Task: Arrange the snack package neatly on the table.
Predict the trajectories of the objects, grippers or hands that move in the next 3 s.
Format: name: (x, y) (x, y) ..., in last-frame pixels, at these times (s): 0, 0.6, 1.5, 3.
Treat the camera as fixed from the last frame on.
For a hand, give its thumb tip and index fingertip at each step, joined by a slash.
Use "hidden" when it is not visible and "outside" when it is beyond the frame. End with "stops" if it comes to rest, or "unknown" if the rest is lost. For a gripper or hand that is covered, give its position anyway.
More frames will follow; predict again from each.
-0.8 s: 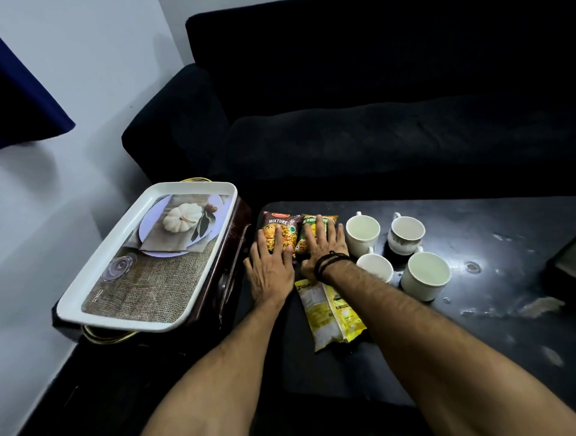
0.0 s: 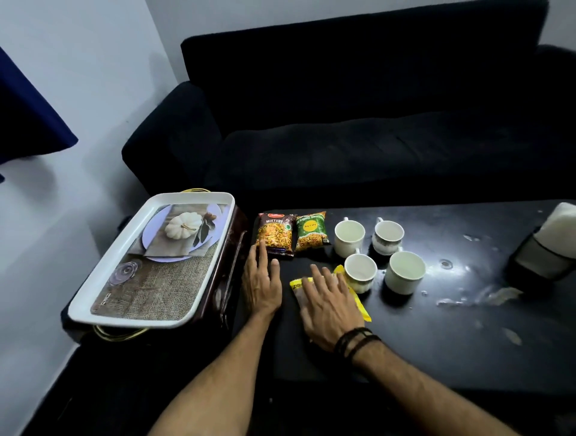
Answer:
yellow snack package: (329, 297) (278, 293) (294, 291) (286, 283)
left hand: (274, 258)/(261, 240) (275, 306)/(265, 284) (272, 297)/(273, 286) (284, 294)/(273, 270)
right hand: (302, 299)/(304, 275) (280, 305)/(283, 274) (291, 301)/(322, 278) (295, 321)/(299, 286)

